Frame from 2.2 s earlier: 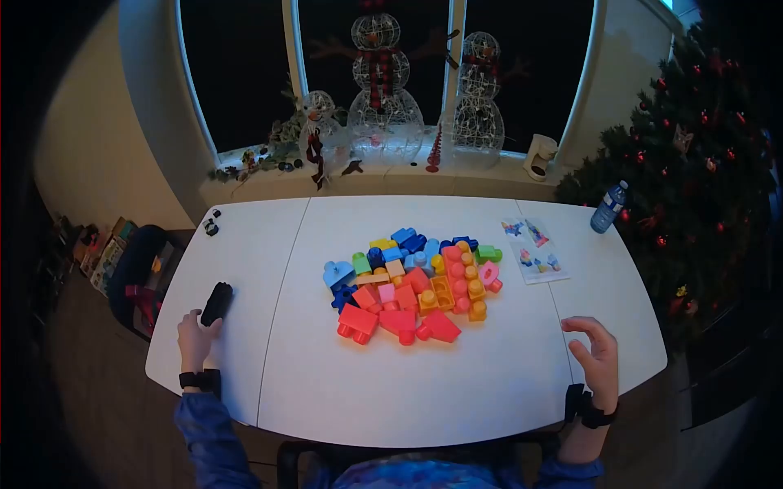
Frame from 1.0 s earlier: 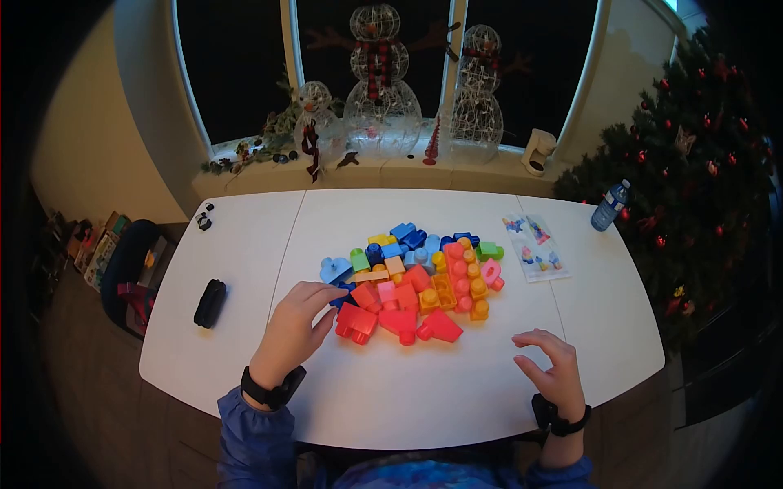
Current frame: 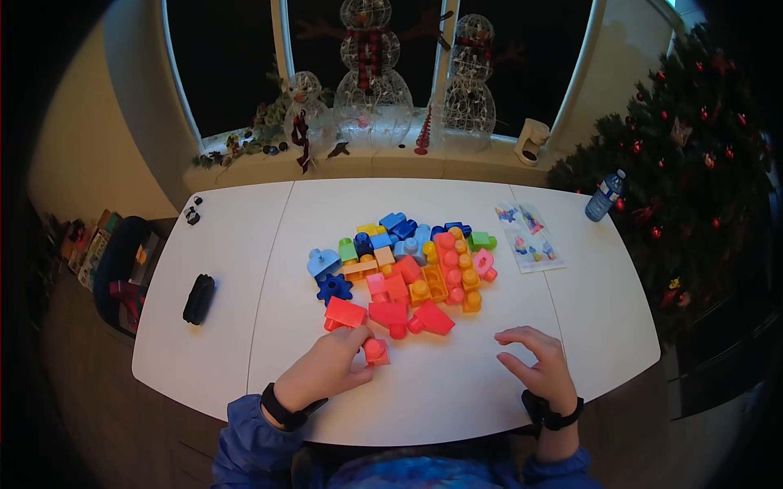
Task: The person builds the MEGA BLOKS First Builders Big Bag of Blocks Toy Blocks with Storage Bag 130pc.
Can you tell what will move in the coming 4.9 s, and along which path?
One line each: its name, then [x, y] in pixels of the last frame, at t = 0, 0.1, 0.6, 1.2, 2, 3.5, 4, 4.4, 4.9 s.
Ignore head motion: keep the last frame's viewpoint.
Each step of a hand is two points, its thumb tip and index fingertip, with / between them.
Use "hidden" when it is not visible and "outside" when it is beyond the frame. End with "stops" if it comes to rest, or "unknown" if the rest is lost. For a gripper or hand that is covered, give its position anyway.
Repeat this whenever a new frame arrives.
coral single-stud block: [376, 352] [382, 358] [384, 361] stops
coral single-stud block: [396, 289] [396, 289] [396, 289] [408, 316] [426, 357] [411, 360] stops
pink single-stud block: [377, 286] [377, 286] [377, 286] [377, 286] [377, 286] [408, 316] [442, 354] [430, 361] [431, 362]
left hand: [372, 369]/[371, 342] [377, 374]/[376, 351] [384, 372]/[381, 345] [388, 370]/[385, 351] [388, 371]/[387, 351] [396, 333]/[397, 303] [402, 376]/[403, 347] [399, 375]/[402, 353] [389, 303]/[396, 281]
right hand: [498, 358]/[501, 339] [494, 362]/[497, 342] [472, 348]/[472, 321] [387, 294]/[391, 266] [430, 367]/[416, 333] [424, 339]/[428, 304] [444, 365]/[443, 347] [426, 374]/[427, 354] [434, 354]/[436, 329]

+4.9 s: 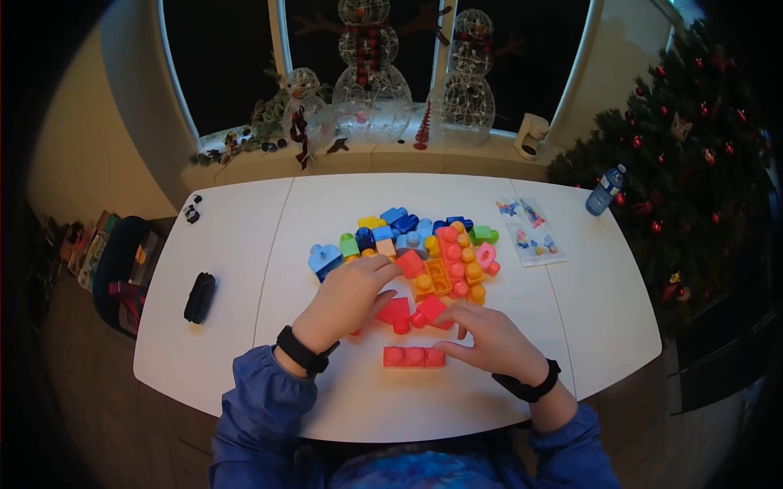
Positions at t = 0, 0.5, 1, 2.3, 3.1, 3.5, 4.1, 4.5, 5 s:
coral single-stud block: [411, 263] [422, 280] [436, 301] [453, 351] stops
red sloped block: [395, 313] [395, 313] [395, 313] [395, 313] [397, 313] [397, 313] [411, 328] [403, 358] [384, 380]
left hand: [391, 298]/[399, 276] [409, 263]/[414, 258] [420, 321]/[426, 288] [396, 354]/[393, 327] [398, 330]/[403, 297] [392, 329]/[400, 298] [402, 345]/[411, 313] [391, 371]/[397, 339] [379, 393]/[373, 373]
right hand: [438, 349]/[440, 324] [448, 351]/[452, 331] [450, 326]/[455, 290] [446, 363]/[449, 333] [454, 353]/[456, 328] [453, 350]/[455, 326] [443, 346]/[435, 317] [426, 371]/[417, 342] [448, 359]/[450, 340]

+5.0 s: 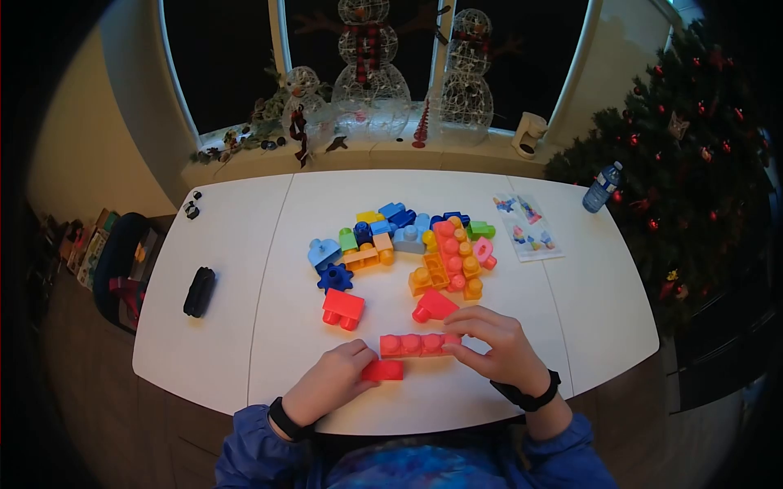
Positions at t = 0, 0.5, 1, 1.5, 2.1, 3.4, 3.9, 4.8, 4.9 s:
red two-stud block: [343, 309] [347, 312] [365, 316] [424, 354] [422, 364] stops
red sloped block: [434, 307] [434, 307] [434, 307] [434, 307] [434, 307] [472, 320] [467, 370] [462, 360] [462, 360]
left hand: [378, 385]/[372, 364] [337, 329]/[350, 291] [360, 342]/[364, 298] [399, 385]/[403, 317] [392, 380]/[401, 337] stops
right hand: [446, 348]/[448, 330] [458, 348]/[462, 331] [447, 352]/[448, 324] [448, 368]/[445, 343] [433, 379]/[432, 358] [477, 335]/[473, 307] [477, 374]/[473, 362] [469, 283]/[480, 265] [466, 278]/[472, 260]

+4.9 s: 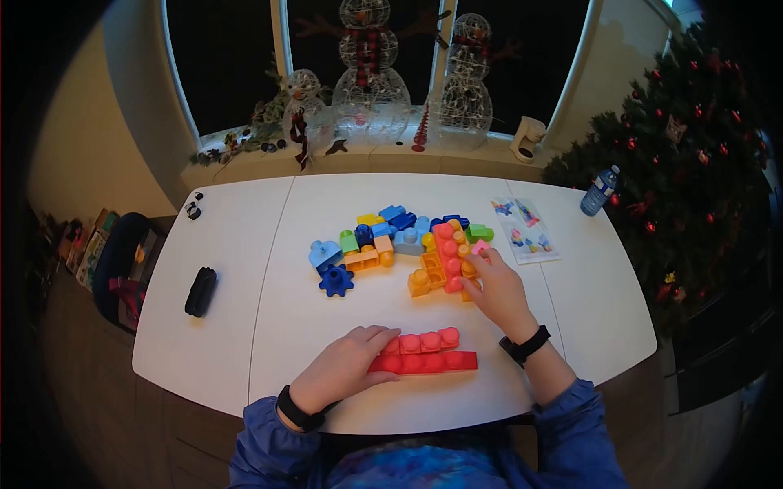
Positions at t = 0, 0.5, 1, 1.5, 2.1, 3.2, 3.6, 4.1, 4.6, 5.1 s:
long orange four-stud block: [464, 251] [462, 239] [421, 325] [421, 335] stops
long pink four-stud block: [448, 257] [448, 257] [448, 257] [448, 257] [448, 257] [448, 257] [456, 259] [466, 246] [429, 354] [426, 358]
left hand: [397, 377]/[397, 332] [381, 345]/[381, 309] [383, 337]/[384, 300] [385, 349]/[392, 325] [385, 351]/[393, 330] [392, 367]/[384, 311] [382, 357]/[377, 317] [377, 354]/[372, 314] [384, 371]/[385, 344] [384, 373]/[389, 354]
right hand: [465, 280]/[471, 262] [488, 271]/[490, 250] [463, 331]/[452, 316] [462, 341]/[450, 326] [459, 344]/[449, 333] [469, 292]/[479, 273] [460, 288]/[474, 282] [487, 274]/[491, 263] [469, 368]/[463, 345] [461, 369]/[460, 353]

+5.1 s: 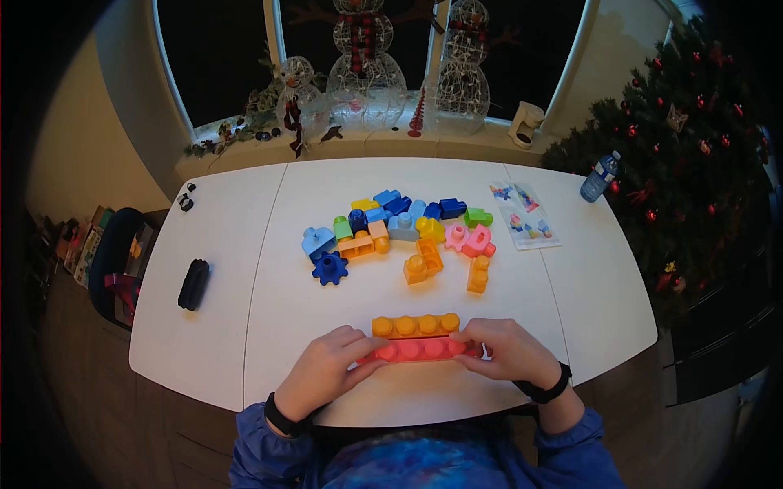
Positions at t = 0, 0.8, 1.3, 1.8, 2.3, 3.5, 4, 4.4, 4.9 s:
orange two-stud block: [356, 246] [356, 246] [356, 246] [356, 246] [356, 246] [356, 246] [364, 259] [372, 272] [379, 266]
left hand: [379, 364]/[384, 344] [384, 361]/[377, 317] [385, 363]/[378, 320] [383, 363]/[376, 320] [385, 362]/[377, 319] [369, 292]/[369, 270] [378, 241]/[382, 237] [377, 255]/[385, 236] [374, 253]/[384, 231]
right hand: [459, 360]/[458, 342] [461, 356]/[457, 315] [457, 355]/[453, 317] stops

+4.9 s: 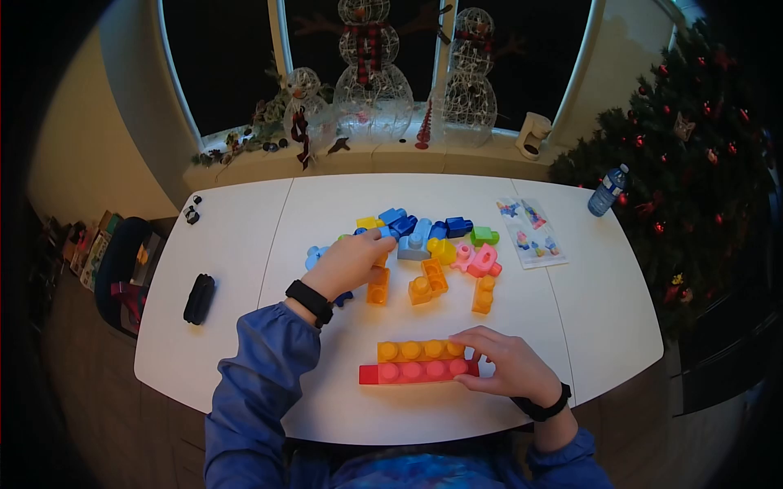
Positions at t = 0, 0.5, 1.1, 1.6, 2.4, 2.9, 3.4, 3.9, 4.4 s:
orange single-stud block: [382, 259] [373, 304] [389, 350] [385, 344] stops
orange two-stud block: [434, 276] [434, 276] [434, 276] [434, 276] [442, 276] [442, 324] [412, 356] stops
left hand: [378, 274]/[389, 252] [387, 321]/[390, 289] [399, 373]/[407, 331] [392, 386]/[389, 325] stops
right hand: [460, 379]/[453, 341] [458, 379]/[453, 341] [457, 380]/[452, 341] [455, 378]/[450, 340] [444, 294]/[431, 262] [435, 347]/[432, 310] [408, 366]/[405, 331] [399, 352]/[404, 332] [472, 312]/[472, 272]

